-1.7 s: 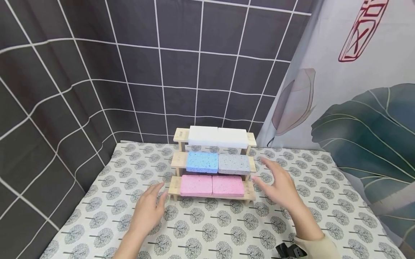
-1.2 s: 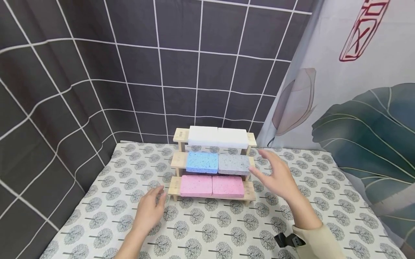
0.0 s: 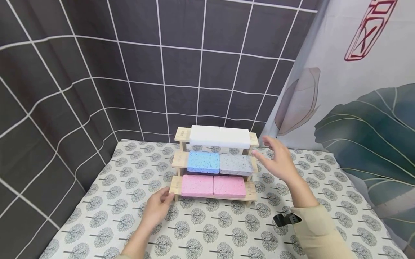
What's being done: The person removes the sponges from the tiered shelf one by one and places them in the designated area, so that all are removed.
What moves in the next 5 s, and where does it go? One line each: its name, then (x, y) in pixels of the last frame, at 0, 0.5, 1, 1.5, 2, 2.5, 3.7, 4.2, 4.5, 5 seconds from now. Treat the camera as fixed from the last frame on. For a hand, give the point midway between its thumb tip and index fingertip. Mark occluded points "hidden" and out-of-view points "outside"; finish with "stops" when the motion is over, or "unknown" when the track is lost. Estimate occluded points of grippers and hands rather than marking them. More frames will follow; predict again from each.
white sponge: (235, 137) (235, 137) (235, 137) (235, 137) (235, 137) (240, 137) (261, 141) (268, 143) (273, 144) (278, 147)
right hand: (261, 144) (259, 141) (254, 138) (247, 134) (243, 136) (248, 137) (270, 142) (278, 143) (282, 145) (288, 148)

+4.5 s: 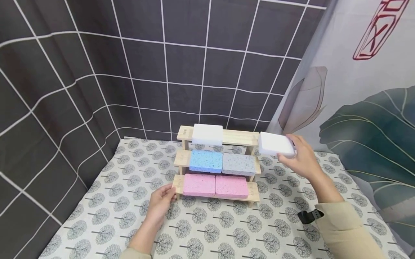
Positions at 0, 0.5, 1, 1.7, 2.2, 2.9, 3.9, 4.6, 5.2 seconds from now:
white sponge: (277, 145) (282, 148) (283, 155) (279, 164) (275, 171) (273, 175) stops
right hand: (286, 145) (292, 149) (293, 156) (289, 165) (283, 171) (281, 174) (277, 143) (257, 134) (243, 130)

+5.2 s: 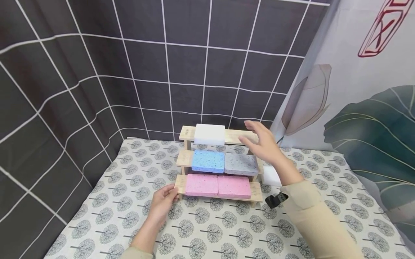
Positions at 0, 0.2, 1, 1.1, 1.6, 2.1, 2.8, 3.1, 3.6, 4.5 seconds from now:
white sponge: (209, 134) (209, 134) (209, 134) (209, 134) (210, 134) (210, 134) (221, 135) (229, 135) (242, 140) (265, 143)
right hand: (245, 130) (242, 130) (229, 132) (227, 132) (222, 131) (220, 133) (232, 135) (241, 135) (253, 139) (277, 144)

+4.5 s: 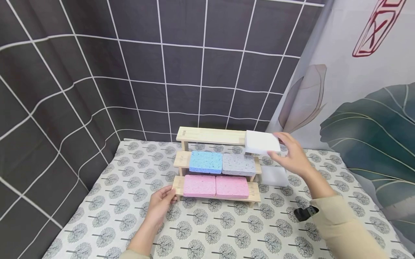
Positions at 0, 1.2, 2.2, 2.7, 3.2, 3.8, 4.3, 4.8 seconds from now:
white sponge: (262, 142) (283, 146) (294, 159) (299, 167) (306, 172) (307, 176) stops
right hand: (274, 144) (296, 148) (305, 161) (310, 168) (316, 174) (316, 177) (319, 173) (309, 165)

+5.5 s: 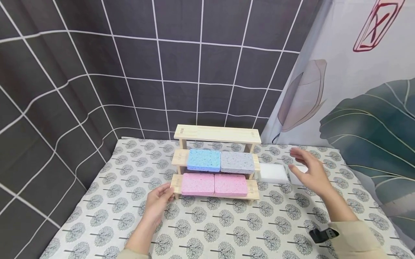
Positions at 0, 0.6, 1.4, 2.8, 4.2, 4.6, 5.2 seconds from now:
gray speckled sponge: (237, 162) (237, 162) (237, 162) (240, 161) (264, 168) (273, 171) (284, 175)
right hand: (294, 158) (281, 157) (265, 157) (250, 162) (275, 170) (286, 173) (295, 178)

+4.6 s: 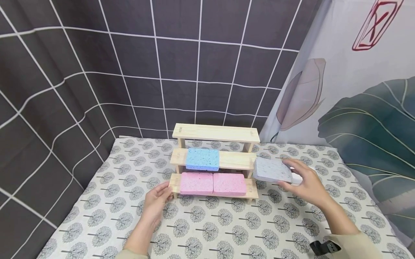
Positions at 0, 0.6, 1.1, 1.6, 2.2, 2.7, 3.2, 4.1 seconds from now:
gray speckled sponge: (272, 170) (283, 174) (283, 184) (278, 191) (277, 194) (274, 195) stops
right hand: (284, 172) (293, 177) (294, 186) (287, 192) (288, 195) (286, 182) (276, 174) (262, 164)

